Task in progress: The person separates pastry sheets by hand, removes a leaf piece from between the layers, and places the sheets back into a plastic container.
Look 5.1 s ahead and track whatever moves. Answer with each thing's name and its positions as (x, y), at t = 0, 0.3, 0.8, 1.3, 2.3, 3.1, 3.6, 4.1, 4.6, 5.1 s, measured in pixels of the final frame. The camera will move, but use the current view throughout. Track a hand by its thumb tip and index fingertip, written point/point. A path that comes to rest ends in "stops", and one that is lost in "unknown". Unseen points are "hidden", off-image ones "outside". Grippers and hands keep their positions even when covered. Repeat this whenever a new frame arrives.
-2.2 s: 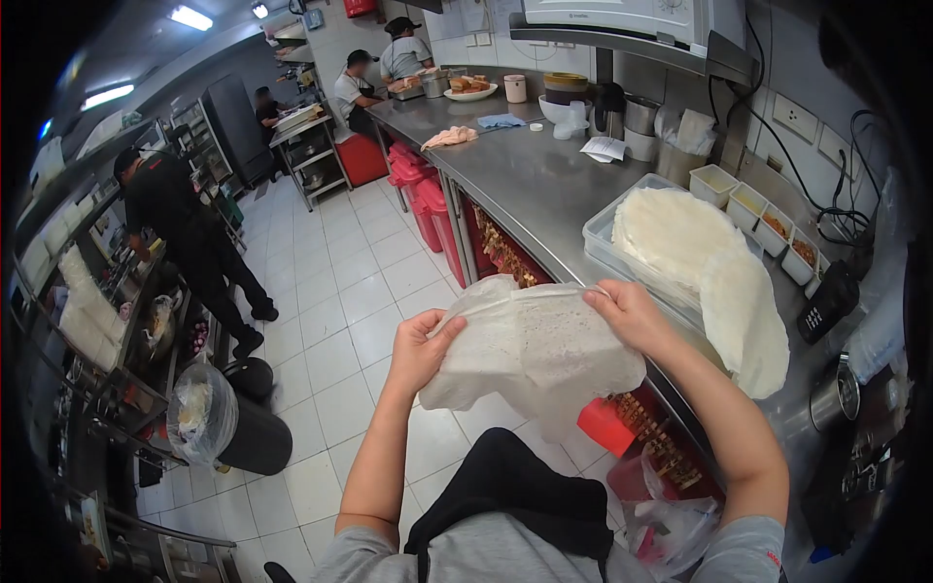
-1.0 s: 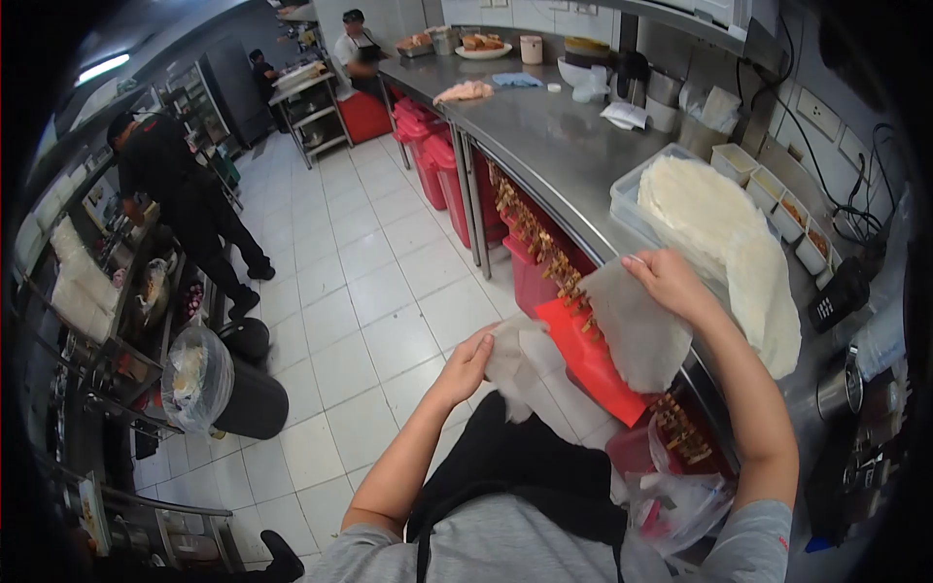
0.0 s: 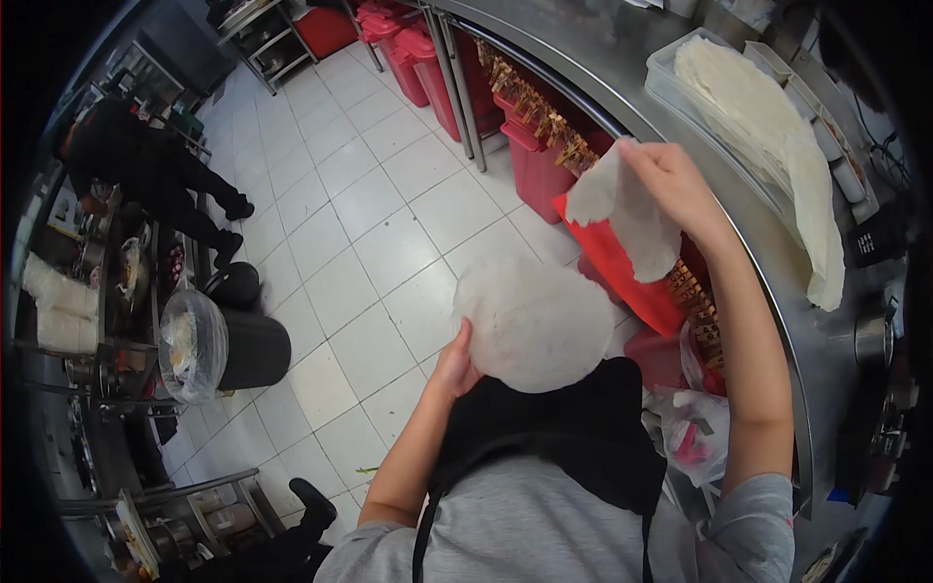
thin round pastry sheet: (534, 322) (513, 347) (471, 333) (470, 338) (472, 336) (432, 257) (483, 83) (808, 39) (764, 114) (754, 117)
thin round pastry sheet: (627, 211) (578, 232) (520, 337) (516, 332) (515, 343) (426, 264) (471, 96) (788, 38) (753, 114) (744, 118)
bunch of stuck-together pastry sheets: (816, 226) (816, 226) (816, 226) (816, 226) (816, 226) (816, 226) (838, 190) (787, 316) stops
left hand: (463, 316)/(493, 315) (455, 337)/(482, 334) (441, 336)/(478, 333) (443, 337)/(481, 334) (455, 341)/(478, 337) (420, 223)/(441, 213) (427, 3)/outside unknown
right hand: (622, 146)/(631, 180) (569, 182)/(575, 193) (493, 395)/(482, 375) (489, 401)/(477, 378) (547, 341)/(562, 339) (704, 316)/(703, 285) (877, 262)/(874, 229) (836, 323)/(820, 284) stops

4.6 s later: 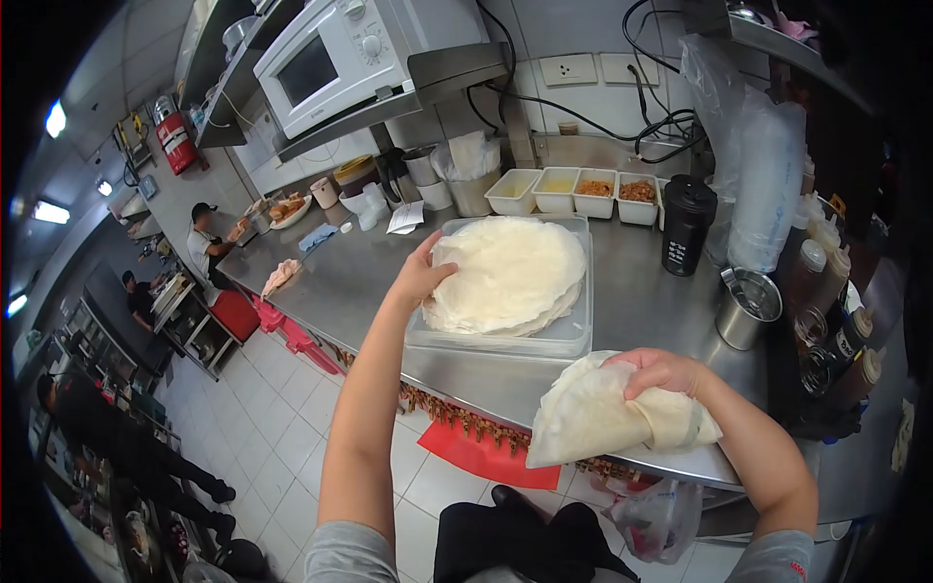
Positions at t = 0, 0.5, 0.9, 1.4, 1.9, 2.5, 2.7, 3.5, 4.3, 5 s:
bunch of stuck-together pastry sheets: (612, 412) (610, 412) (608, 414) (607, 416) (609, 419) (606, 417) (607, 419) (504, 462) (452, 533) (457, 529)
left hand: (456, 266)/(444, 237) (472, 253)/(458, 242) (474, 249)/(463, 244) (459, 219)/(452, 217) (533, 262)/(518, 240) (499, 260)/(478, 238) (508, 249)/(489, 228) (424, 477)/(417, 466) (487, 547)/(472, 528) (466, 536)/(466, 538)
right hand: (628, 398)/(592, 385) (627, 400)/(591, 386) (626, 400)/(590, 386) (625, 401)/(589, 388) (627, 400)/(589, 388) (623, 401)/(588, 388) (624, 403)/(588, 389) (521, 437)/(496, 424) (488, 525)/(482, 527) (484, 536)/(486, 536)

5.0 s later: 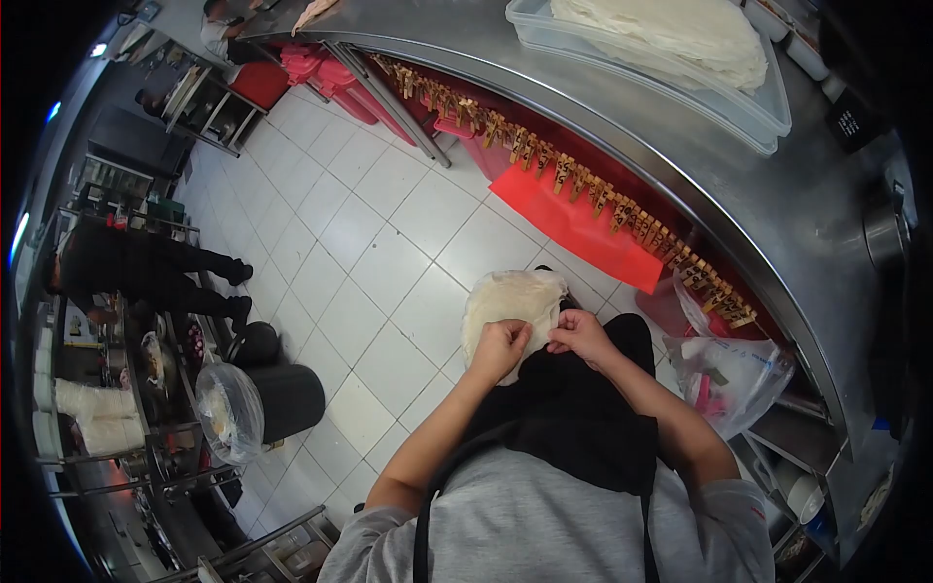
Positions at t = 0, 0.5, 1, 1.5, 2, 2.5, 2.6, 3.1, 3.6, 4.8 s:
bunch of stuck-together pastry sheets: (510, 313) (512, 309) (508, 298) (502, 305) (472, 296) (474, 292) (474, 285) (503, 314) (494, 310) (499, 296)
left hand: (530, 327)/(527, 329) (538, 325)/(533, 322) (522, 319)/(517, 319) (497, 322)/(494, 317) (456, 279)/(401, 276) (471, 254)/(477, 264) (478, 261)/(485, 268) (484, 279)/(482, 283) (499, 273)/(497, 269) (467, 266)/(464, 271)
right hand: (550, 331)/(552, 332) (547, 338)/(550, 335) (551, 319)/(554, 306) (504, 327)/(500, 316) (482, 286)/(482, 282) (483, 269)/(486, 253) (476, 267)/(485, 247) (528, 284)/(532, 301) (512, 288)/(521, 293) (519, 260)/(527, 261)

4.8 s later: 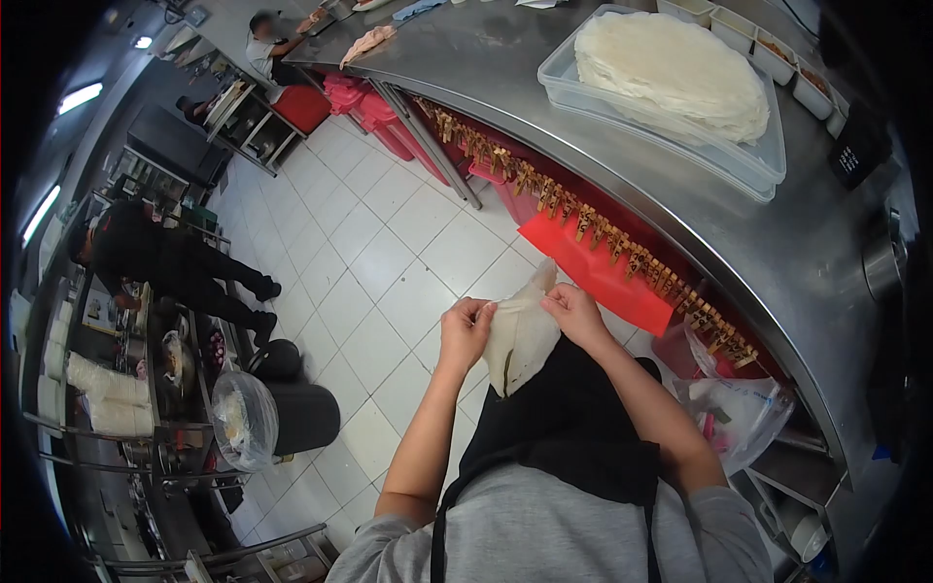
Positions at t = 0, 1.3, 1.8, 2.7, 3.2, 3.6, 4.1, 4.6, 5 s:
bunch of stuck-together pastry sheets: (520, 332) (524, 323) (531, 322) (540, 328) (524, 319) (529, 330) (508, 334) (527, 346) (509, 331)
thin round pastry sheet: hidden hidden hidden (573, 334) (568, 313) (561, 330) (576, 321) (574, 335) (571, 299)
green leaf strip: (507, 370) (542, 369) hidden hidden hidden hidden hidden hidden hidden
left hand: (493, 303)/(490, 307) (518, 293)/(519, 298) (512, 293)/(513, 310) (522, 294)/(524, 299) (510, 299)/(514, 305) (529, 296)/(528, 304) (488, 310)/(491, 320) (528, 305)/(527, 312) (480, 300)/(481, 309)
right hand: (540, 300)/(547, 302) (536, 326)/(545, 319) (542, 299)/(552, 308) (543, 302)/(556, 297) (553, 307)/(548, 304) (541, 301)/(555, 300) (577, 286)/(573, 292) (546, 302)/(551, 297) (591, 260)/(590, 268)

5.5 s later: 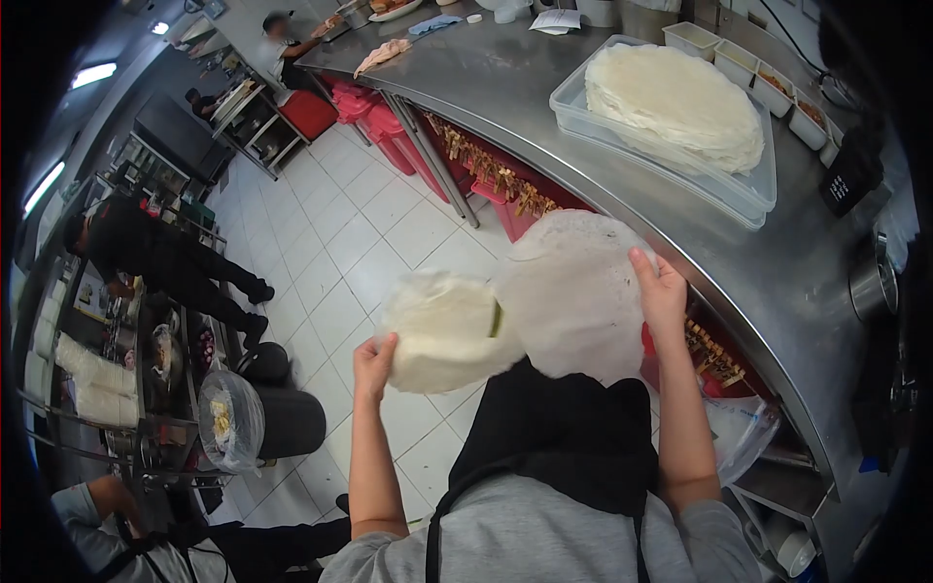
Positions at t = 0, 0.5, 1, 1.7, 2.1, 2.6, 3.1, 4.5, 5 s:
bunch of stuck-together pastry sheets: (445, 332) (433, 400) (442, 383) (500, 337) (573, 314) (581, 258) (566, 272) (526, 272) (514, 255)
thin round pastry sheet: (574, 296) (511, 244) (665, 89) (675, 101) stops
green leaf strip: (496, 319) hidden hidden hidden (624, 374) (594, 325) (528, 332) (536, 310) (523, 306)
left hand: (394, 335)/(397, 344) (410, 360)/(410, 366) (427, 362)/(429, 369) (509, 326)/(502, 332) (524, 328)/(520, 256) (517, 303)/(523, 283) (453, 302)/(508, 282) (450, 260)/(516, 232) (517, 339)/(510, 264)
right hand: (636, 250)/(628, 257) (495, 147)/(470, 133) (720, 101)/(728, 70) (536, 289)/(505, 197) (575, 263)/(563, 260) (614, 185)/(593, 182) (612, 201)/(608, 170) (571, 361)/(564, 343) (580, 347)/(552, 324)

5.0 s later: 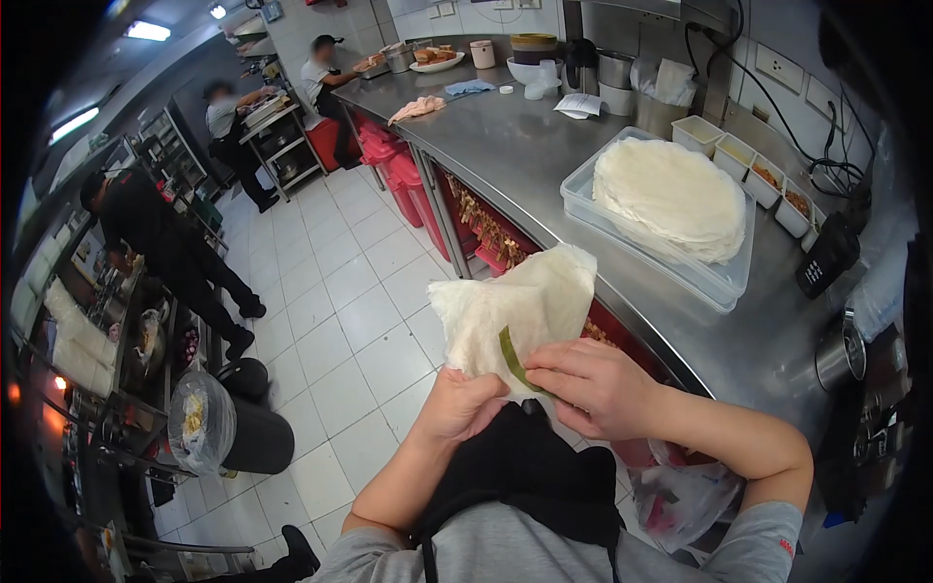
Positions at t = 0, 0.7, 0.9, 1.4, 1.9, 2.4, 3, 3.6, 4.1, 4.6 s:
bunch of stuck-together pastry sheets: (513, 318) (513, 331) (515, 330) (550, 412) (525, 420) (521, 423) (529, 432) (513, 424) (504, 430) (520, 429)
green leaf strip: (515, 360) (527, 360) (528, 353) (550, 359) (547, 371) (546, 363) (550, 371) (544, 368) (548, 357) (556, 356)
left hand: (506, 387)/(508, 325) (519, 388)/(516, 315) (523, 382)/(507, 314) (545, 376)/(544, 344) (533, 367)/(533, 367) (542, 375)/(537, 373) (542, 381)/(537, 383) (521, 365)/(515, 372) (535, 373)/(531, 361) (542, 374)/(535, 372)
right hand: (557, 398)/(537, 377) (557, 387)/(549, 387) (556, 377)/(549, 380) (559, 357)/(557, 359) (558, 359)/(564, 367) (552, 369)/(551, 370) (556, 364)/(555, 365) (558, 357)/(558, 362) (549, 368)/(551, 350) (559, 371)/(576, 347)

